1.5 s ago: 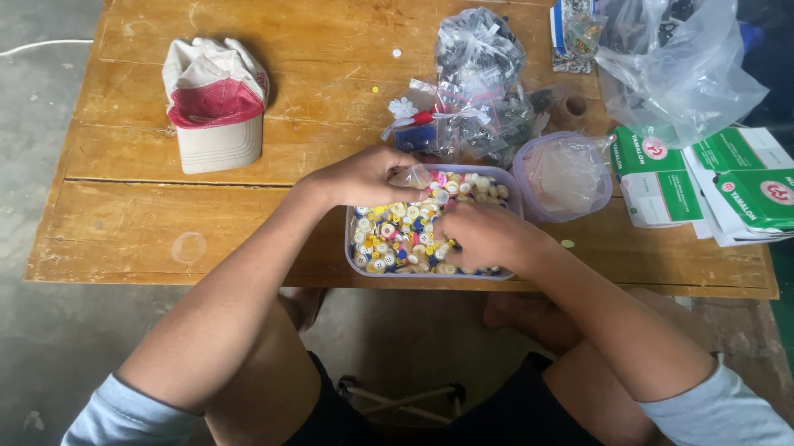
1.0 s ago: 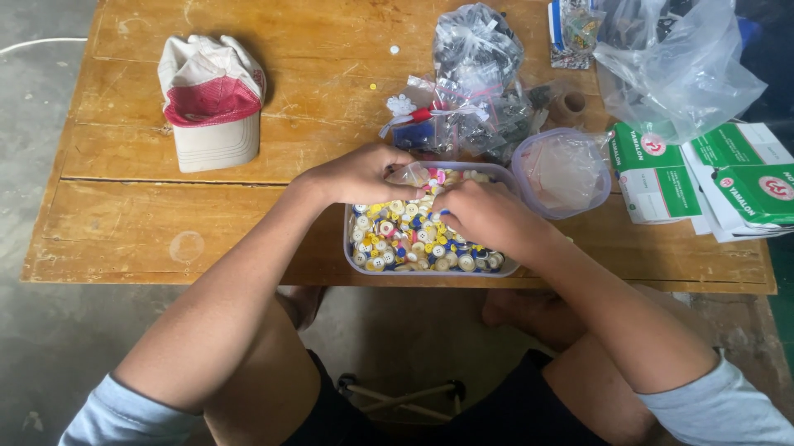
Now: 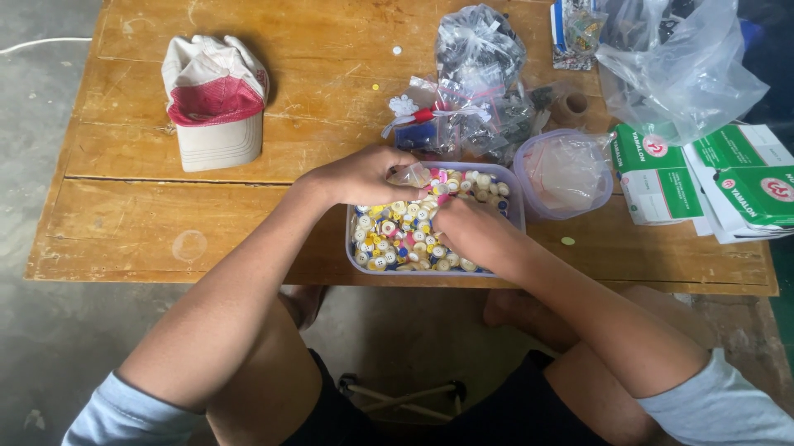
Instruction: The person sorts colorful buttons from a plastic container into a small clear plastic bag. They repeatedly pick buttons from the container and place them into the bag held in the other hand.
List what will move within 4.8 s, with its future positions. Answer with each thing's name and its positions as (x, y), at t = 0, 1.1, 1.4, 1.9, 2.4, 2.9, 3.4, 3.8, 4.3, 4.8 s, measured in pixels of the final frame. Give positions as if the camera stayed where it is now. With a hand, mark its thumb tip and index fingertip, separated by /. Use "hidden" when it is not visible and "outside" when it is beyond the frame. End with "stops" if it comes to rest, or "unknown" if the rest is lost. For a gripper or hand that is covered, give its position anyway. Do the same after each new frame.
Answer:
small clear plastic bag: (411, 176) (411, 176) (411, 176) (412, 175) (412, 175) (427, 183) (425, 180) (425, 175) (404, 135) (409, 151)
small yellow button: hidden hidden hidden hidden (438, 195) (443, 166) (436, 170) hidden hidden hidden
left hand: (427, 195)/(424, 177) (425, 195)/(423, 179) (426, 194)/(425, 178) (426, 193)/(424, 178) (427, 193)/(428, 176) (438, 206)/(441, 185) (442, 201)/(447, 175) (447, 190)/(453, 172) (432, 138)/(426, 131) (417, 115)/(425, 143)
right hand: (444, 239)/(450, 236) (440, 241)/(444, 237) (441, 237)/(447, 236) (440, 234)/(437, 239) (443, 200)/(433, 195) (450, 172)/(440, 157) (446, 172)/(429, 158) (446, 169)/(434, 165) (464, 233)/(469, 237) (443, 202)/(435, 209)

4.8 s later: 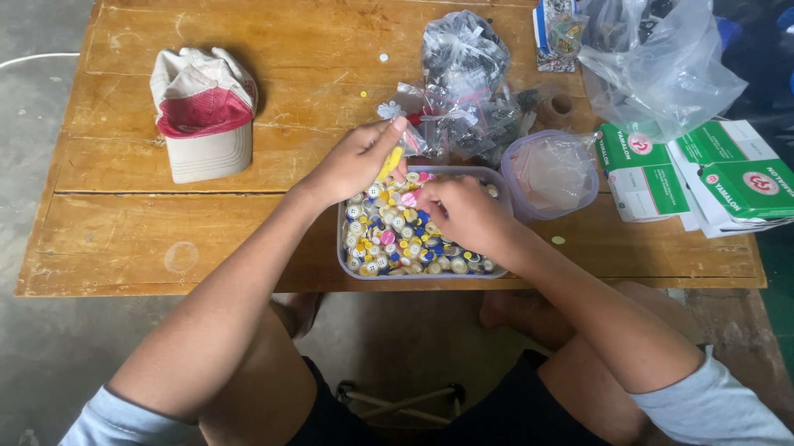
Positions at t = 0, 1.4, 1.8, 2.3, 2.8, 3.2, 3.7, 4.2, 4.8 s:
small clear plastic bag: (396, 155) (400, 167) (403, 172) (401, 169) (400, 167) (400, 169) (403, 174) (401, 173) (400, 162)
left hand: (402, 119)/(412, 146) (425, 187)/(409, 158) (417, 196)/(416, 174) (422, 181)/(422, 171) (413, 181)/(408, 164) (414, 184)/(408, 175) (413, 188)/(406, 181) (421, 201)/(411, 183) (420, 182)/(412, 173)
right hand: (432, 205)/(424, 211) (427, 233)/(430, 235) (444, 180)/(438, 176) (436, 161)/(430, 152) (411, 236)/(408, 226) (417, 232)/(412, 221) (410, 233)/(407, 229) (415, 214)/(408, 209) (424, 205)/(415, 192)

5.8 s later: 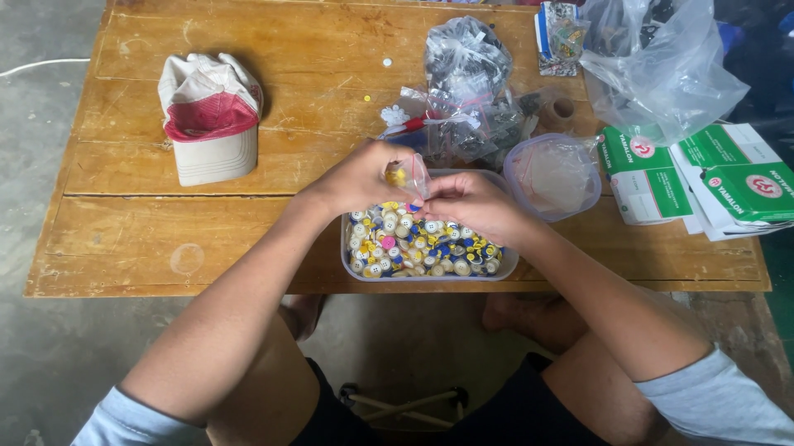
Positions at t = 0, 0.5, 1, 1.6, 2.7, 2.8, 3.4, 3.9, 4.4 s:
small clear plastic bag: (406, 176) (407, 181) (393, 175) (395, 180) (411, 213) stops
left hand: (421, 201)/(420, 187) (420, 204)/(432, 193) (406, 196)/(410, 181) (409, 195)/(408, 183) (415, 225)/(409, 214) (414, 224)/(409, 210) (420, 240)/(421, 216) (414, 238)/(413, 213) (414, 232)/(412, 211)
right hand: (423, 210)/(413, 204) (425, 207)/(414, 203) (429, 208)/(416, 204) (427, 223)/(420, 226) (436, 244)/(436, 245) (435, 244)/(439, 247) (425, 229)/(423, 229) (428, 233)/(422, 229) (428, 231)/(433, 239)

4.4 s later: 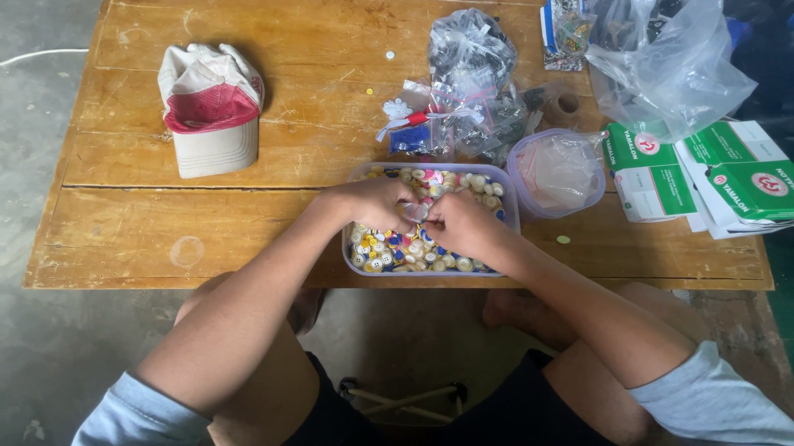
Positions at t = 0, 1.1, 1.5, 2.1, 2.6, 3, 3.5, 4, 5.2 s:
small clear plastic bag: (414, 212) (410, 202) (410, 204) (409, 189) (411, 182) (409, 182) (412, 185) (409, 179) (411, 159)
small yellow button: hidden hidden hidden (417, 210) (424, 204) (429, 198) (423, 179) hidden hidden
left hand: (417, 227)/(415, 205) (407, 218)/(411, 197) (404, 216)/(412, 198) (411, 210)/(420, 185) (414, 204)/(421, 192) (420, 201)/(415, 192) (428, 201)/(423, 189) (425, 194)/(428, 179) (435, 158)/(422, 174)
right hand: (431, 226)/(436, 234) (419, 243)/(416, 227) (422, 239)/(417, 226) (425, 213)/(414, 208) (424, 207)/(416, 198) (432, 201)/(422, 191) (434, 184)/(418, 167) (438, 177)/(416, 152) (408, 237)/(402, 228)

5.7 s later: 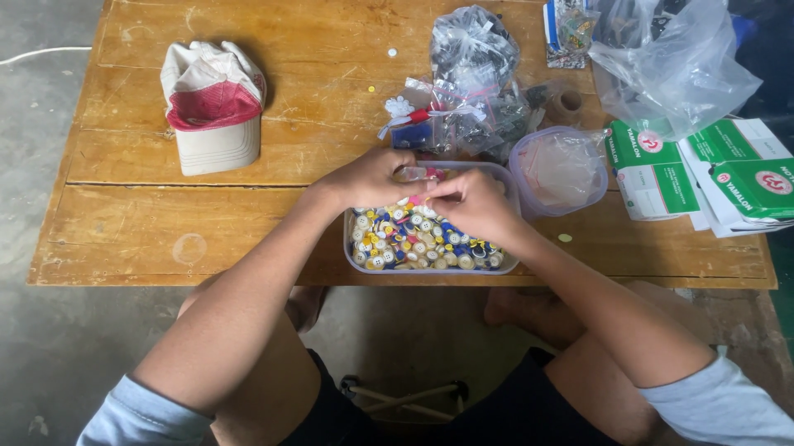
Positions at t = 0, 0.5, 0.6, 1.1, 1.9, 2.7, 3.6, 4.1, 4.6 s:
small clear plastic bag: (412, 173) (415, 183) (413, 182) (415, 172) (418, 177) (424, 191) (424, 187) (398, 140) (405, 141)
left hand: (432, 182)/(413, 187) (430, 206)/(419, 193) (432, 207)/(422, 193) (441, 188)/(432, 183) (449, 184)/(428, 197) (442, 226)/(433, 206) (455, 217)/(449, 203) (422, 122)/(416, 161) (436, 140)/(424, 134)
right hand: (433, 208)/(423, 202) (441, 184)/(425, 169) (438, 179)/(424, 159) (443, 169)/(440, 158) (468, 246)/(461, 243) (457, 191)/(452, 172) (450, 184)/(432, 178) (414, 247)/(393, 236) (374, 260)/(350, 238)

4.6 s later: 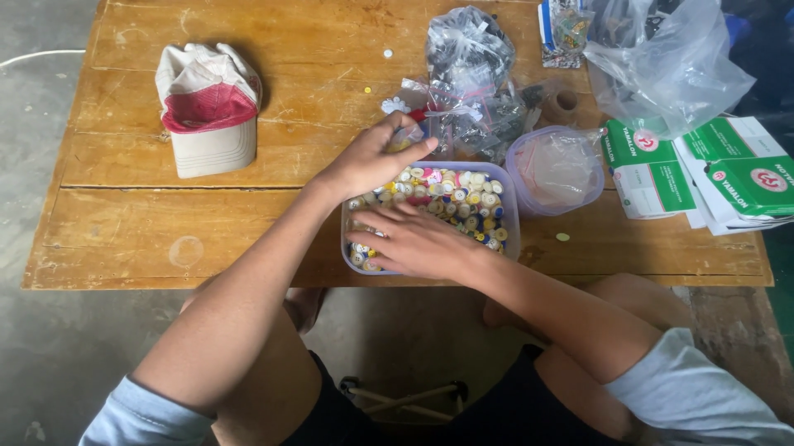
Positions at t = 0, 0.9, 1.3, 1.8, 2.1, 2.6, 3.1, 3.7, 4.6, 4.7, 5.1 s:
small clear plastic bag: (402, 140) (399, 153) (399, 155) (407, 166) (405, 161) (406, 164) (405, 165) (401, 165) (402, 182) (404, 183) (409, 177)
left hand: (433, 138)/(420, 133) (422, 157)/(417, 149) (424, 162)/(417, 154) (431, 175)/(423, 169) (431, 167)/(421, 163) (427, 171)/(416, 166) (425, 173)/(416, 166) (416, 168)/(409, 164) (427, 208)/(416, 184) (424, 209)/(410, 188) (438, 194)/(423, 185)
right hand: (372, 259)/(348, 238) (408, 257)/(408, 233) (428, 231)/(431, 220) (432, 181)/(431, 191) (440, 156)/(429, 168) (450, 144)/(438, 154) (453, 148)/(436, 146) (436, 174)/(425, 187) (472, 197)/(471, 196) (480, 210)/(480, 203) (454, 202)/(439, 201)

